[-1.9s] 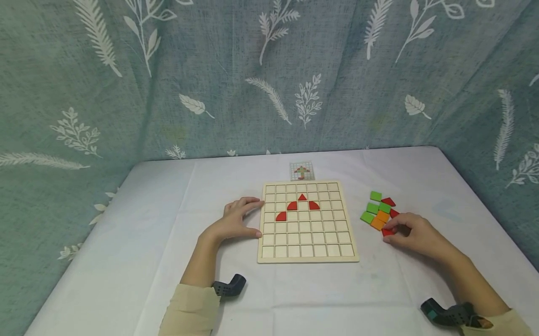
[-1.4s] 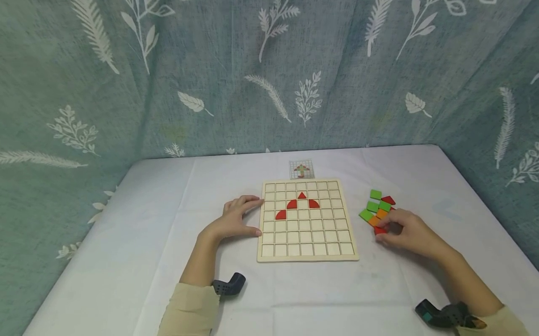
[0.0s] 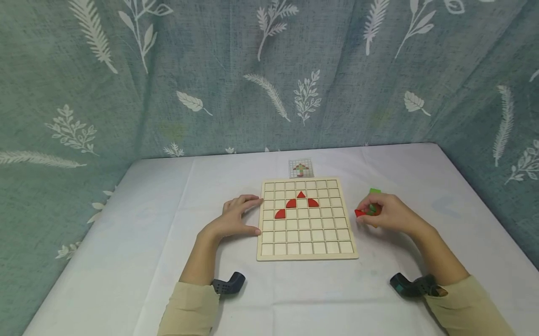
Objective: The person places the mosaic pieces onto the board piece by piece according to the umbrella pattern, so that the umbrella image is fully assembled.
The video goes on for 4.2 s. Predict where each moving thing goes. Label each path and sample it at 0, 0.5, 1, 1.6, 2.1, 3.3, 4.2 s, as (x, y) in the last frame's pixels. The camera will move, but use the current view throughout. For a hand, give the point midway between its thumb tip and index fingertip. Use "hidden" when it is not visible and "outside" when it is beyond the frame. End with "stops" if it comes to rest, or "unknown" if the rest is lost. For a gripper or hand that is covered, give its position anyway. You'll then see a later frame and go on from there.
red quarter-circle mosaic piece: (360, 213) (348, 205) (335, 205) (327, 208) stops
right hand: (348, 216) (336, 209) (323, 208) (314, 211) (313, 212) (332, 205) (371, 204)

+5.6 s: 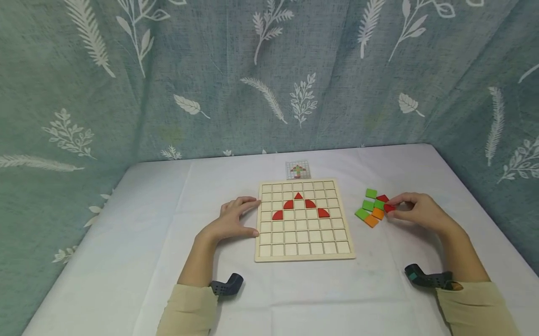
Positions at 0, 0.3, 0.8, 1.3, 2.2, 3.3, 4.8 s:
red quarter-circle mosaic piece: (389, 208) (384, 207) (373, 209) (356, 211) (331, 215) (301, 237) (292, 248)
right hand: (377, 209) (372, 208) (360, 210) (344, 213) (319, 217) (289, 240) (280, 250)

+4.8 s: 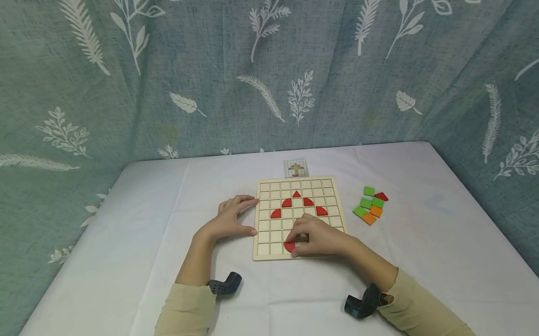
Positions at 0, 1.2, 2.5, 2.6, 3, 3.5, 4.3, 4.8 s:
right hand: (278, 249) (298, 223) (330, 195) (334, 193) (351, 186) (368, 185) stops

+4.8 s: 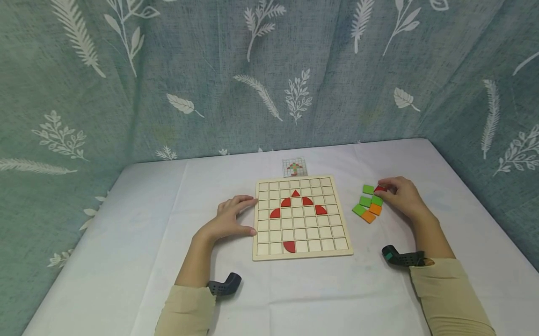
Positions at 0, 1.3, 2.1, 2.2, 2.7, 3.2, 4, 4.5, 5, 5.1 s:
red quarter-circle mosaic piece: (380, 189) (362, 185) (340, 191) (338, 191) (320, 207) (309, 224) (303, 242) (301, 246) stops
right hand: (367, 188) (347, 187) (326, 193) (323, 194) (307, 211) (296, 226) (288, 245) stops

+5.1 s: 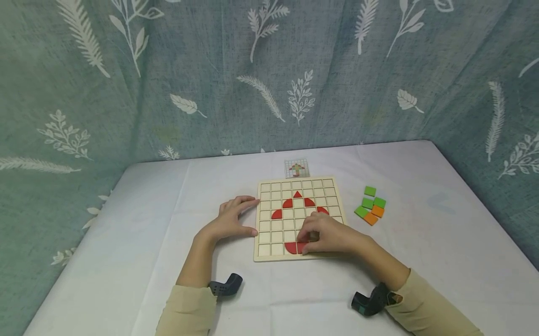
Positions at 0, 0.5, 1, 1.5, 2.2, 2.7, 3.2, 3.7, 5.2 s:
orange square mosaic piece: (377, 211) (377, 211) (377, 211) (377, 211) (377, 211) (377, 211) (376, 212) (372, 213) (358, 208)
right hand: (290, 247) (298, 236) (310, 222) (331, 211) (368, 207) (370, 210) (365, 211) (362, 213) (350, 211)

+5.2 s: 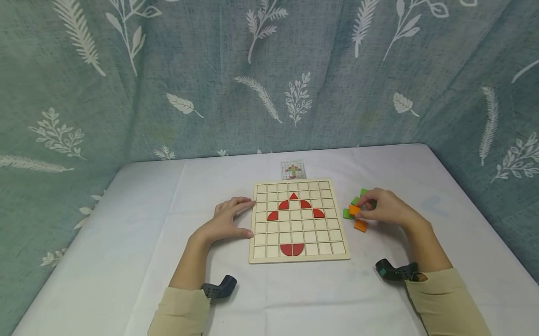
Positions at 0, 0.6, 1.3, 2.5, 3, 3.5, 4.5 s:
orange square mosaic piece: (355, 210) (337, 211) (317, 210) (298, 214) stops
right hand: (346, 212) (329, 212) (309, 212) (289, 216) (287, 216) (289, 216) (313, 216)

